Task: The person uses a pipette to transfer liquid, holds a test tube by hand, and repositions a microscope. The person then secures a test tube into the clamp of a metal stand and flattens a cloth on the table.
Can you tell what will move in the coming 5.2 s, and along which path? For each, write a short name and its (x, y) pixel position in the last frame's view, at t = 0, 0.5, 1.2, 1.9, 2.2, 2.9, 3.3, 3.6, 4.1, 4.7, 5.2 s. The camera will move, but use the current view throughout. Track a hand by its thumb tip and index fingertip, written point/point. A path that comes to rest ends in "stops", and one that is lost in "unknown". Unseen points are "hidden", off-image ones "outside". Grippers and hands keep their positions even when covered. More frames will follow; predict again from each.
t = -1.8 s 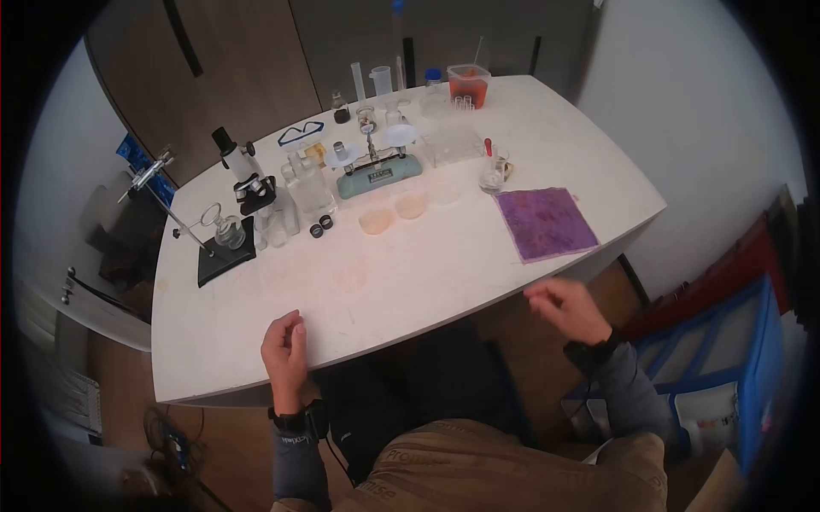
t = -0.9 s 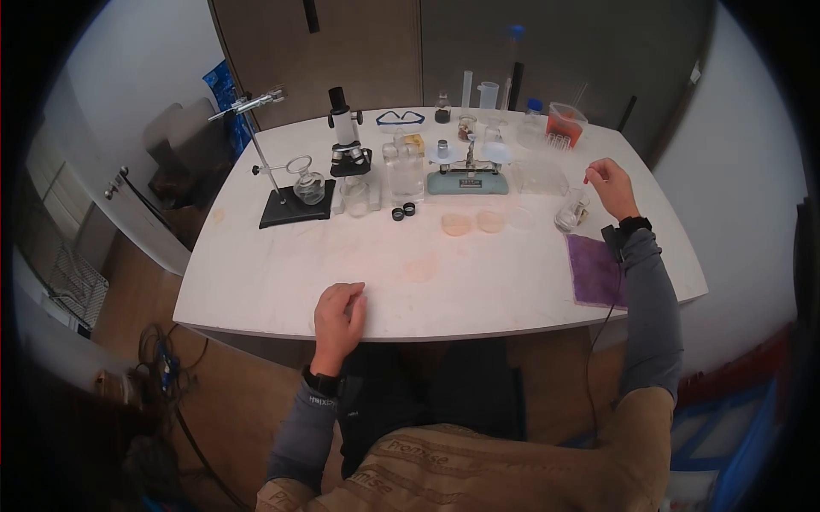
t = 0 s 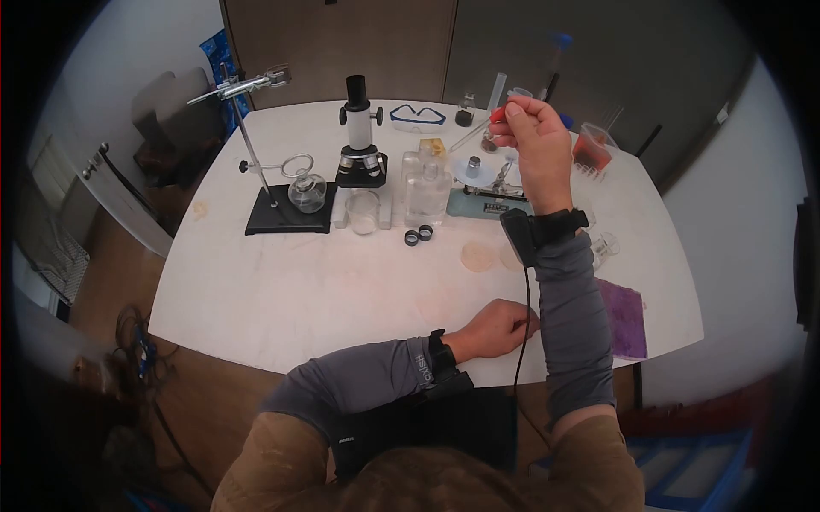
glass pipette with red bulb: (479, 129) (452, 142) (439, 157) (438, 151) (443, 149) (556, 135) (601, 160) (599, 162) (596, 150) (442, 122) (430, 142)
left hand: (527, 328)/(529, 331) (520, 327)/(531, 314) (517, 325)/(527, 316) (519, 324)/(531, 312) (518, 325)/(529, 315) (525, 317)/(534, 314) stops
right hand: (513, 106)/(506, 101) (473, 120)/(473, 118) (450, 136)/(450, 134) (449, 135)/(451, 130) (457, 129)/(457, 126) (583, 120)/(581, 119) (622, 142)/(625, 140) (615, 143)/(619, 143) (621, 137)/(620, 135) (453, 100)/(456, 96) (436, 120)/(437, 120)

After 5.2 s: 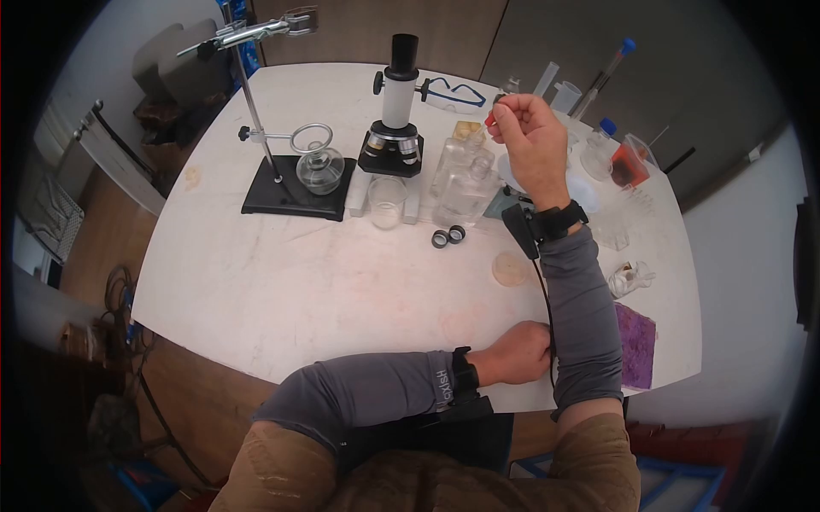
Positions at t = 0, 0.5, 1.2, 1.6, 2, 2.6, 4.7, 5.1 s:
glass pipette with red bulb: (484, 133) (489, 127) (663, 181) (658, 193) stops
right hand: (498, 108)/(497, 108) (506, 104)/(508, 100) (696, 181)/(696, 176) (686, 183)/(688, 182) (682, 182)/(683, 181) stops

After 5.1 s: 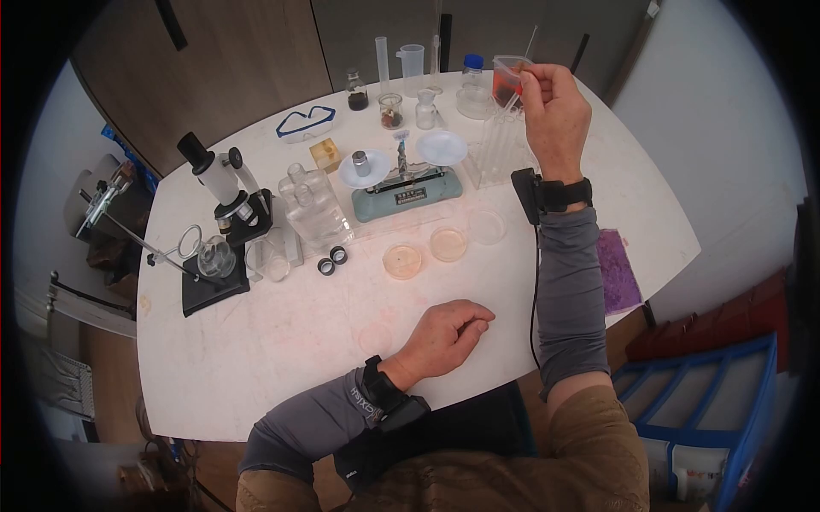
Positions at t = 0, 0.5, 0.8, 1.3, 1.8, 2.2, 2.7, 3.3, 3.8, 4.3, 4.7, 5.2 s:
glass pipette with red bulb: (511, 102) (531, 105) (605, 150) (561, 203) stops
right hand: (523, 74)/(529, 73) (558, 80)/(563, 71) (634, 136)/(635, 129) (584, 191)/(588, 175) (445, 305)/(443, 294) (418, 330)/(405, 329) (425, 293)/(397, 303) (416, 286)/(385, 297) (421, 334)/(399, 320) (412, 325)/(397, 314) (410, 324)/(404, 320) (411, 321)/(404, 317)

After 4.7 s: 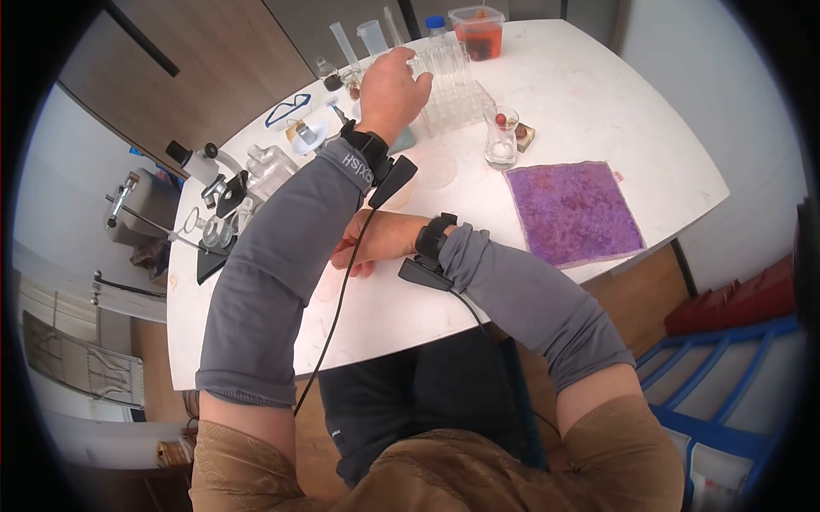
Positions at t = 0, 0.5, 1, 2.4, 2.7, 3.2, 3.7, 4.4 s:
left hand: (427, 78)/(409, 55) (426, 79)/(410, 58) (426, 76)/(412, 61) (427, 78)/(410, 55) (426, 74)/(411, 55) (426, 70)/(409, 56) (428, 77)/(409, 54) (418, 62)/(403, 51)

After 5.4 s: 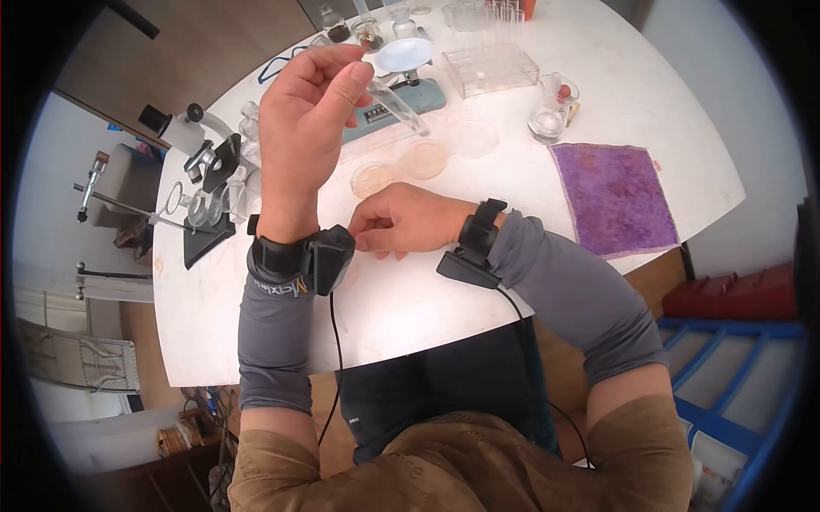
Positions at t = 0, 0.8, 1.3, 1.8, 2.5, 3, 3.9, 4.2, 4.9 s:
clear glass test tube: (381, 93) (363, 96) (359, 101) (359, 93) (351, 83) (349, 95) (356, 107) stops
left hand: (368, 67)/(362, 56) (353, 70)/(347, 65) (353, 74)/(346, 73) (320, 65)/(335, 62) (322, 62)/(332, 57) (342, 72)/(341, 62) (346, 78)/(347, 80) (345, 78)/(345, 81) (339, 76)/(343, 80)

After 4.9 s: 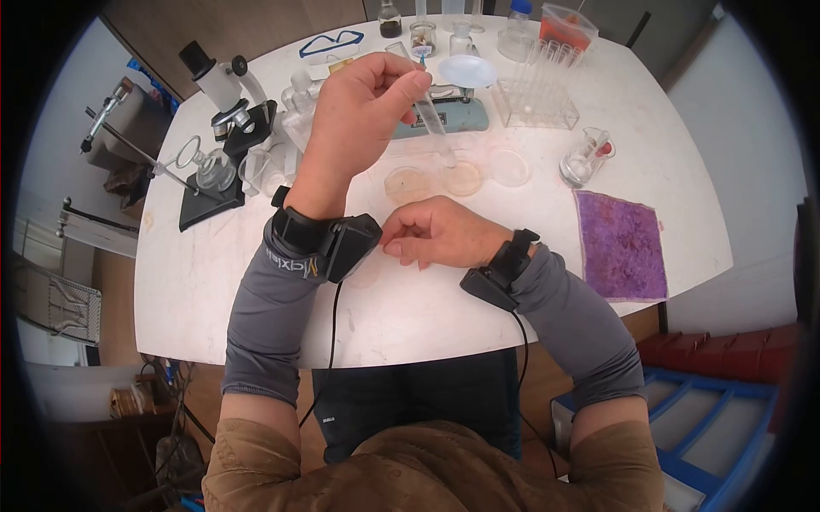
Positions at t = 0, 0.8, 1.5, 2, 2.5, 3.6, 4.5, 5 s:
clear glass test tube: (425, 109) (427, 107) (424, 104) (425, 107) (428, 110) (433, 112) (440, 151) (546, 168)
left hand: (426, 76)/(422, 80) (421, 72)/(421, 78) (424, 76)/(420, 78) (428, 81)/(419, 81) (430, 85)/(418, 83) (433, 91)/(422, 90) (431, 126)/(423, 119) (471, 200)/(463, 186)
right hand: (392, 250)/(385, 249) (390, 252)/(385, 249) (391, 250)/(383, 248) (391, 252)/(385, 249) (391, 251)/(384, 247) (391, 252)/(385, 249) (471, 202)/(464, 173) (553, 220)/(551, 201)

